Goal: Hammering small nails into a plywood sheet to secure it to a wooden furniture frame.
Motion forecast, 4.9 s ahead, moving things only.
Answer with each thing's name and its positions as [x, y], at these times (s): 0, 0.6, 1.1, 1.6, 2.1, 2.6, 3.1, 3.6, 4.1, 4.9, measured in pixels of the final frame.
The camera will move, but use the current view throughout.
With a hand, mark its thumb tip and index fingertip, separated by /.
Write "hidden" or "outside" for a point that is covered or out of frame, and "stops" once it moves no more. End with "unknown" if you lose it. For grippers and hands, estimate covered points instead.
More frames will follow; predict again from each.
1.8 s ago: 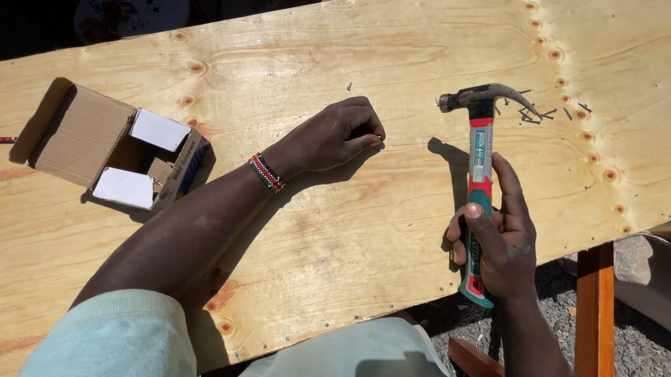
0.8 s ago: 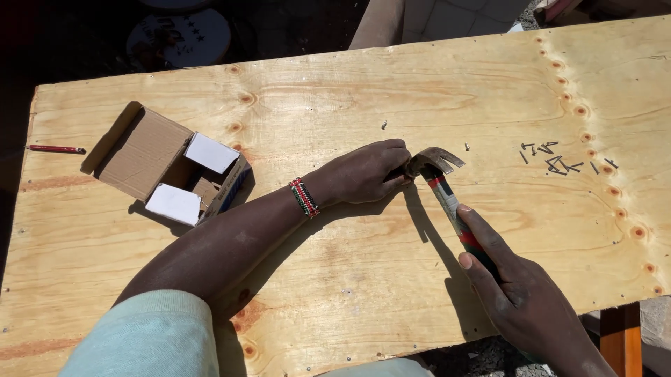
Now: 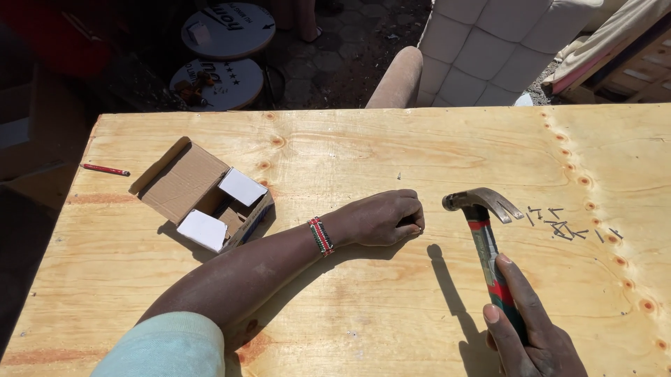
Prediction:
claw hammer with teal and red handle: [491, 269] [498, 271] [498, 271] [499, 270] [502, 271] [501, 274] [514, 280] [535, 293] [468, 295] [477, 301]
left hand: [417, 230]/[415, 232] [421, 228]/[424, 215] [419, 231]/[429, 212] [430, 226]/[435, 212] [428, 237]/[435, 218] [424, 236]/[433, 214] [418, 237]/[426, 210] [421, 246]/[431, 221] [418, 236]/[430, 213] [420, 239]/[434, 210]
right hand: [490, 307]/[502, 257] [490, 299]/[508, 256] [492, 301]/[508, 256] [492, 300]/[510, 257] [496, 302]/[515, 256] [497, 305]/[514, 255] [506, 309]/[528, 260] [523, 327]/[552, 277] [476, 332]/[473, 281] [481, 331]/[480, 284]

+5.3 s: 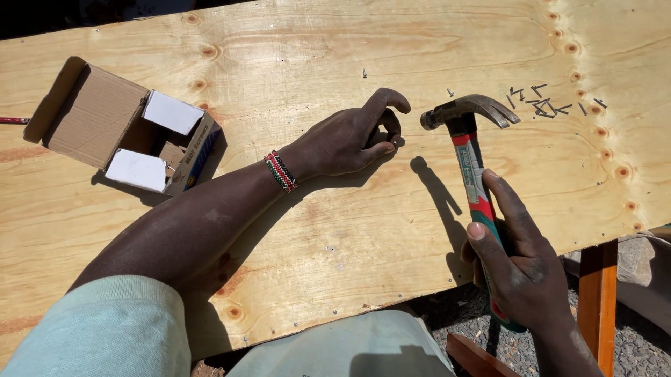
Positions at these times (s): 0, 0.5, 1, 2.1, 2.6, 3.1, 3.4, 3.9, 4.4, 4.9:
claw hammer with teal and red handle: [475, 191] [451, 196] [448, 198] [440, 198] [506, 182] [442, 189] [443, 192] [630, 169] [635, 170] [627, 169]
left hand: [388, 148]/[403, 113] [389, 145]/[401, 112] [387, 146]/[400, 114] [366, 139]/[397, 109] [356, 139]/[392, 104] [366, 138]/[396, 104] [368, 137]/[398, 104] [485, 110]/[506, 101] [507, 83]/[502, 89] [370, 124]/[376, 124]
right hand: [475, 228]/[489, 173] [451, 232]/[459, 178] [452, 233]/[454, 181] [441, 229]/[444, 181] [476, 229]/[529, 173] [448, 225]/[448, 174] [448, 227]/[447, 177] [587, 191]/[615, 172] [596, 193]/[621, 169] [586, 193]/[612, 176]

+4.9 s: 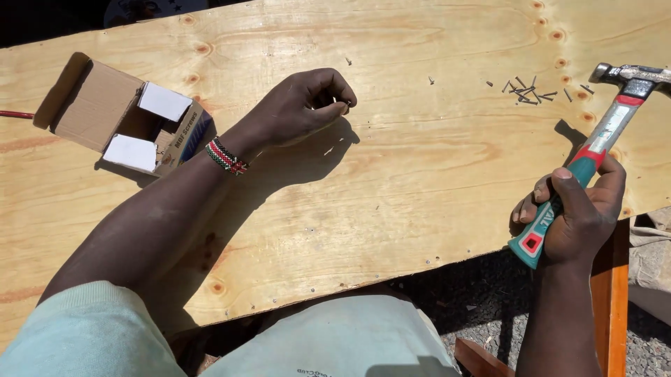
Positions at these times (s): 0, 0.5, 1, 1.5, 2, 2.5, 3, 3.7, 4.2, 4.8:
claw hammer with teal and red handle: [598, 147] [557, 150] [543, 155] [538, 155] [457, 167] [388, 185] [384, 172] [375, 182] [393, 174] [394, 168]
small steel nail: [348, 105] [297, 134] [306, 134] [318, 133] [304, 138] [303, 138] [310, 137] [312, 142] [310, 142] [309, 147]
left hand: [343, 108]/[349, 108] [298, 137]/[298, 138] [306, 137]/[308, 138] [317, 134]/[320, 137] [303, 138]/[305, 142] [302, 139]/[303, 141] [310, 140]/[308, 140] [311, 144]/[308, 140] [311, 144]/[306, 144] [294, 129]/[306, 122]
right hand: [558, 172]/[584, 155] [519, 182]/[551, 160] [508, 186]/[538, 163] [502, 185]/[534, 161] [436, 207]/[460, 166] [385, 226]/[401, 160] [383, 213]/[393, 152] [378, 219]/[380, 166] [387, 227]/[406, 166] [392, 213]/[405, 152]

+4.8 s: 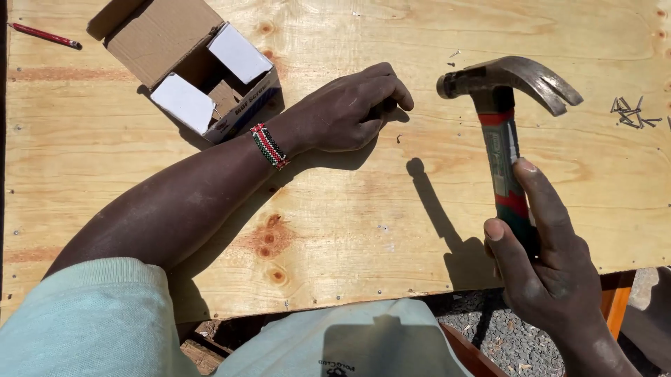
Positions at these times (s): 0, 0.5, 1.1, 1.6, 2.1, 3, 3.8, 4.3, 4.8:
claw hammer with teal and red handle: [506, 183] [469, 194] [445, 184] [467, 194] [649, 305] [650, 327] [527, 238] [478, 234] [460, 226]
small steel nail: hidden hidden hidden hidden hidden hidden [377, 187] [382, 176] [380, 173]
left hand: [384, 114]/[403, 110] [386, 114]/[408, 105] [358, 50]/[374, 18] [403, 40]/[401, 39] [593, 105]/[608, 100] [577, 18]/[583, 41] [375, 189]/[377, 188] [378, 177]/[379, 178] [376, 174]/[373, 175]
right hand: [494, 232]/[523, 169] [467, 242]/[481, 181] [451, 236]/[450, 171] [466, 237]/[473, 178] [615, 330]/[657, 293] [619, 354]/[662, 314] [515, 282]/[535, 214] [474, 280]/[487, 205] [467, 271]/[464, 204]

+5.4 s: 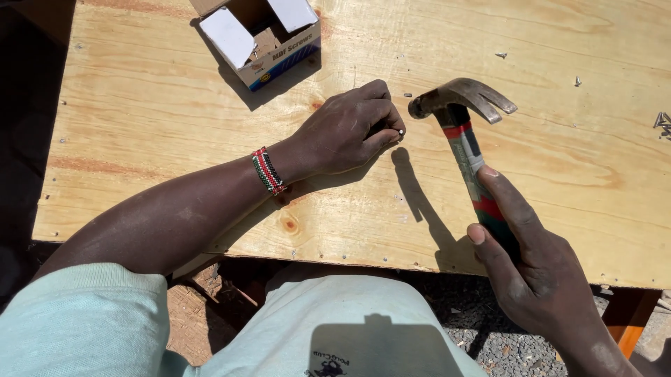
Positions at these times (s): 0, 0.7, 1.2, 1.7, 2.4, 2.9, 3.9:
claw hammer with teal and red handle: [475, 183] [516, 178] [447, 186] [535, 186] [518, 184] outside outside
left hand: [397, 133]/[394, 134] [384, 116]/[404, 106] [369, 120]/[407, 100] [365, 119]/[407, 96] [409, 146]/[410, 83] [499, 71]/[497, 47] [575, 71]/[578, 76]
right hand: [476, 236]/[488, 171] [501, 234]/[539, 165] [458, 240]/[454, 178] [503, 234]/[559, 189] [500, 220]/[528, 171] outside outside

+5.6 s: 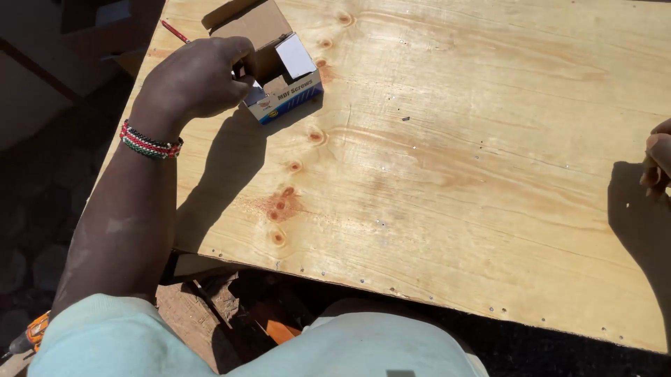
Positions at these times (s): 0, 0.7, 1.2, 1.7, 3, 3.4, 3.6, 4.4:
left hand: [238, 80]/[245, 82] [250, 44]/[261, 47] [249, 43]/[262, 43] [422, 60]/[419, 52] outside outside outside outside
right hand: [648, 149]/[645, 149] [290, 61]/[263, 73] [274, 28]/[270, 21] [423, 15]/outside outside outside outside outside

